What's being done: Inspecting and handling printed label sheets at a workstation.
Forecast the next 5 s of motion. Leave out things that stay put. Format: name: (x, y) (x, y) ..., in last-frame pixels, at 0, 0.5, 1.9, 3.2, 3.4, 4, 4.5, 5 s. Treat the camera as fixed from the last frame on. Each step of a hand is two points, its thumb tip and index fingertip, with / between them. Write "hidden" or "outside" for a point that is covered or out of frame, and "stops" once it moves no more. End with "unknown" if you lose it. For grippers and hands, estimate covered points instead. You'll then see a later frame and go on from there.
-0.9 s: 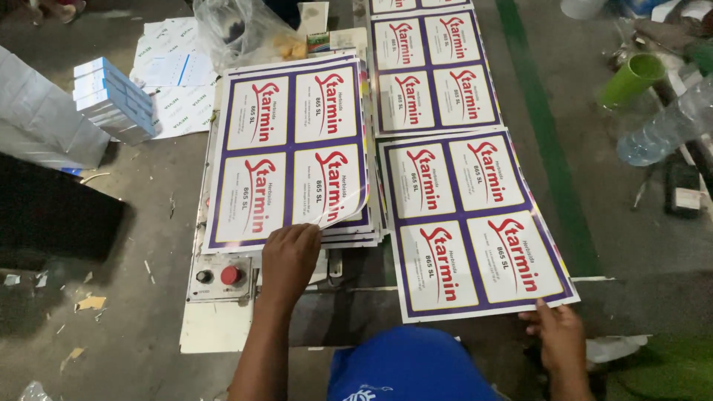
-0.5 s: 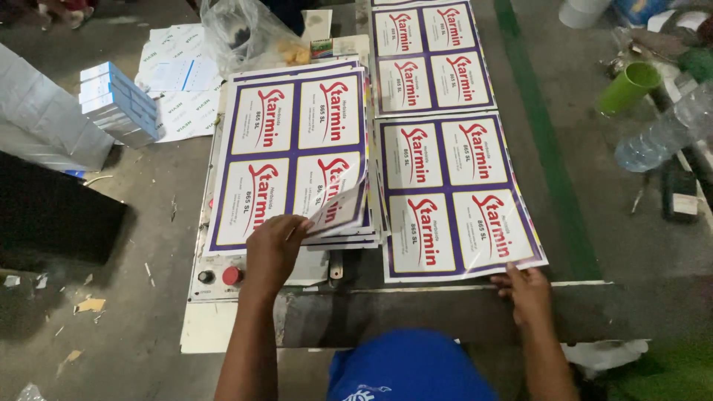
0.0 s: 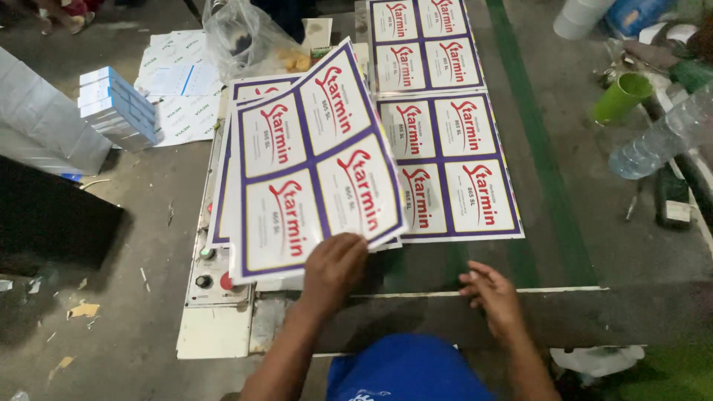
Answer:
purple Starmin label sheet: (313, 164) (375, 201) (450, 187) (441, 92) stops
purple Starmin label sheet: hidden (284, 169) (304, 166) (481, 230) (483, 234) (462, 204) (433, 158) (433, 158)
purple Starmin label sheet: hidden hidden hidden (298, 154) (298, 154) (295, 153) (314, 191) (371, 222)
left hand: (363, 253)/(362, 243) (409, 289)/(404, 270) (326, 245)/(323, 239) (338, 244)/(331, 226) (334, 238)/(329, 231) (311, 211)/(304, 211) (381, 273)/(376, 270) (395, 277)/(389, 264)
right hand: (477, 274)/(473, 264) (452, 279)/(448, 275) (513, 274)/(511, 270) (538, 312)/(535, 307) (540, 320)/(537, 315) (500, 275)/(497, 274) (463, 285)/(459, 274) (465, 286)/(460, 284)

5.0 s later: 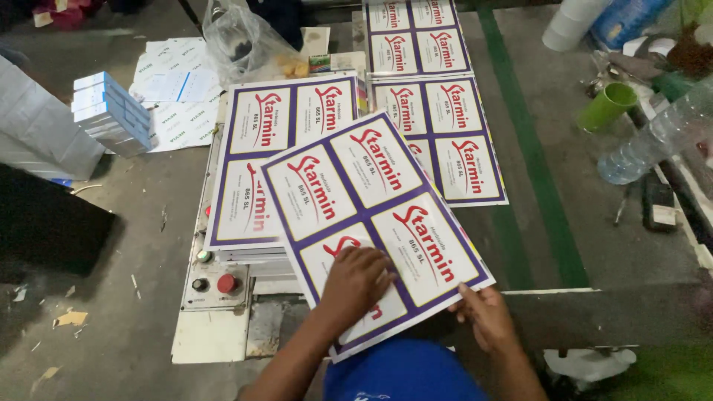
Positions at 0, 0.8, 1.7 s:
purple Starmin label sheet: (369, 223) (467, 241) (437, 170)
purple Starmin label sheet: (278, 145) (296, 157) (323, 187)
left hand: (392, 278)/(386, 265) (321, 232)/(316, 232) (376, 271)/(373, 265)
right hand: (459, 288)/(454, 287) (536, 325)/(533, 321) (471, 281)/(467, 273)

